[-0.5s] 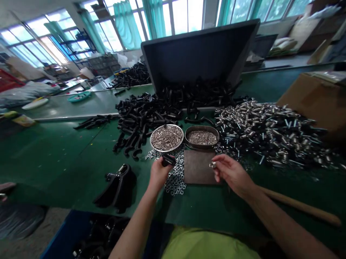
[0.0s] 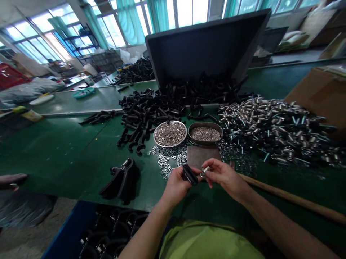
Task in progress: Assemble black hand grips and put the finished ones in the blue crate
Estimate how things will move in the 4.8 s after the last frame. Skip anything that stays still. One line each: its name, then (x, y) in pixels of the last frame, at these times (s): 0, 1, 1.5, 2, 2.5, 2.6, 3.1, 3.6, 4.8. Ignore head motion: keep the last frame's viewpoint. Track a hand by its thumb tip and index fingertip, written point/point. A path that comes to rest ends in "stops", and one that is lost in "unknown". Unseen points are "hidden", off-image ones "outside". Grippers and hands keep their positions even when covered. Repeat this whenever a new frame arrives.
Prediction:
black plastic grip handle: (189, 175) (207, 180) (198, 181) (204, 178) (197, 180) (194, 180) (196, 177) (196, 169) (192, 164)
silver metal spring: (205, 171) (212, 169) (205, 166) (204, 165) (203, 164) (196, 161) (191, 158) (186, 157) (194, 156)
adjusting screw with black knob: hidden hidden hidden hidden hidden (236, 132) (201, 166) (199, 167) hidden
left hand: (200, 180)/(201, 174) (221, 188)/(214, 185) (204, 171)/(206, 176) (208, 165)/(210, 176) (194, 162)/(205, 175) (190, 160)/(200, 172) (191, 161)/(194, 165) (192, 161)/(192, 162) (202, 170)/(190, 161)
right hand: (203, 173)/(202, 168) (210, 170)/(209, 167) (227, 150)/(227, 153) (207, 166)/(204, 167) (245, 134)/(238, 133) (244, 134)/(239, 133) (209, 168)/(200, 166) (202, 163)/(196, 160) (193, 152)/(193, 156)

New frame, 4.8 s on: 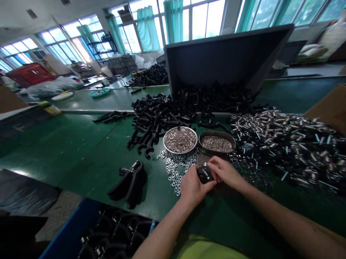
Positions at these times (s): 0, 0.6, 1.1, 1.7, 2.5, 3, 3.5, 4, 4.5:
black plastic grip handle: (204, 175) (210, 180) (210, 180) (210, 181) (213, 182) (204, 173) (205, 180) (209, 177) (211, 182)
silver metal spring: (207, 166) (211, 170) (214, 173) (216, 172) (217, 171) (212, 166) (207, 162) (216, 168) (218, 173)
left hand: (216, 183)/(202, 171) (219, 191)/(210, 173) (217, 191)/(209, 175) (215, 189)/(208, 173) (215, 193)/(214, 171) (210, 170)/(206, 165) (197, 163)/(207, 170) (220, 187)/(215, 168) (218, 194)/(210, 175)
right hand: (206, 162)/(205, 166) (184, 140)/(183, 141) (216, 166)/(210, 167) (210, 179)/(202, 171) (210, 143)/(211, 141) (224, 153)/(222, 152) (214, 170)/(214, 172) (218, 173)/(216, 175) (262, 200)/(265, 197)

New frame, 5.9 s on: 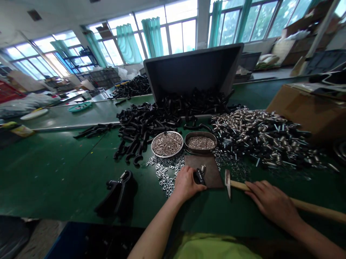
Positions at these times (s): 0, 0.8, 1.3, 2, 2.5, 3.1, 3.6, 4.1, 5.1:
black plastic grip handle: (199, 177) (199, 177) (192, 170) (210, 181) (204, 180) (216, 198) (212, 201) (210, 182) (205, 192)
black hooked grip handle: hidden hidden hidden (142, 142) (160, 159) (194, 188) (190, 187) (194, 185) (191, 182)
silver metal spring: (203, 169) (198, 165) (195, 163) (198, 160) (200, 158) (207, 163) (203, 166) (201, 171) hidden
adjusting screw with black knob: hidden hidden hidden hidden hidden (225, 177) (218, 179) (210, 180) hidden
left hand: (206, 189)/(197, 173) (208, 189)/(198, 169) (204, 176)/(193, 166) (144, 142)/(148, 142) (145, 141)/(155, 144) (220, 192)/(197, 170) (213, 187)/(194, 167) (206, 186)/(190, 160) (205, 189)/(194, 165)
right hand: (247, 191)/(244, 183) (204, 168)/(204, 167) (196, 159)/(195, 158) (203, 166)/(203, 169) (203, 162)/(201, 164) (211, 171)/(208, 175) (206, 175)/(204, 179) (204, 165)/(201, 173) (195, 174)/(195, 177)

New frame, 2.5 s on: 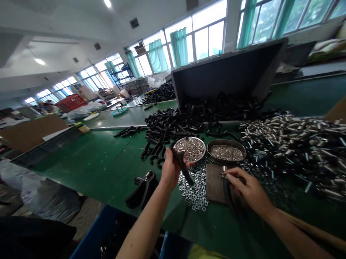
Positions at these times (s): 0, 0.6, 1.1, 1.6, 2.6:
black plastic grip handle: (229, 196) (244, 221) (239, 222) (236, 199) (229, 209)
black hooked grip handle: (182, 165) (217, 202) (213, 201) (216, 199) (214, 194)
silver metal spring: (224, 170) (234, 178) (229, 181) (226, 184) hidden
adjusting screw with black knob: hidden (257, 198) (248, 199) (236, 197) hidden
left hand: (169, 146)/(178, 150) (250, 214)/(222, 183) (241, 207)/(218, 179) (231, 203)/(213, 171) (229, 206)/(217, 176)
right hand: (229, 175)/(225, 177) (238, 188)/(235, 192) (233, 192)/(230, 195) (230, 178)/(225, 186) (218, 186)/(217, 189)

